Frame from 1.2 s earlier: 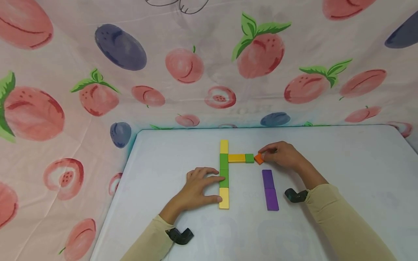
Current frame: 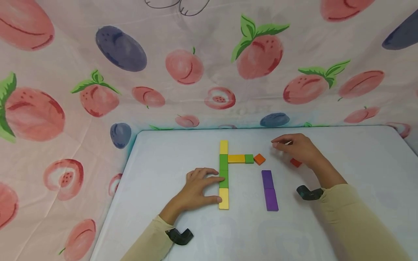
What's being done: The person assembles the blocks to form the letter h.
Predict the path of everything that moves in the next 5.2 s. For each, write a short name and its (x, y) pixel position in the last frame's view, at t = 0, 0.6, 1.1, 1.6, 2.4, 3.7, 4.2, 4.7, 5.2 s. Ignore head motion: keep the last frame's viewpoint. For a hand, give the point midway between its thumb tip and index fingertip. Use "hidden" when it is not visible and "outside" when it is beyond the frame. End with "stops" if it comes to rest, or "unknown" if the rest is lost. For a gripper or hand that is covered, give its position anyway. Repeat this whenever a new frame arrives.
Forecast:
red square block: (296, 162) (296, 162) (296, 160) (295, 163) (271, 164) (266, 167) stops
right hand: (274, 145) (293, 151) (294, 159) (294, 160) (272, 162) (268, 166) stops

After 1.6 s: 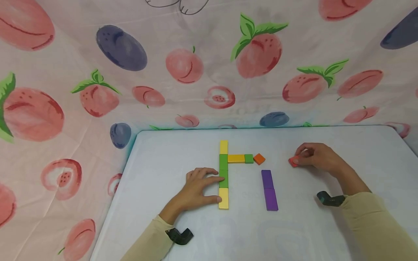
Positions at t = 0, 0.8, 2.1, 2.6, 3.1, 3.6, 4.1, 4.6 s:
red square block: (295, 162) (271, 163) (266, 167) stops
right hand: (294, 159) (272, 161) (268, 165) (267, 166) (266, 166) (268, 168) stops

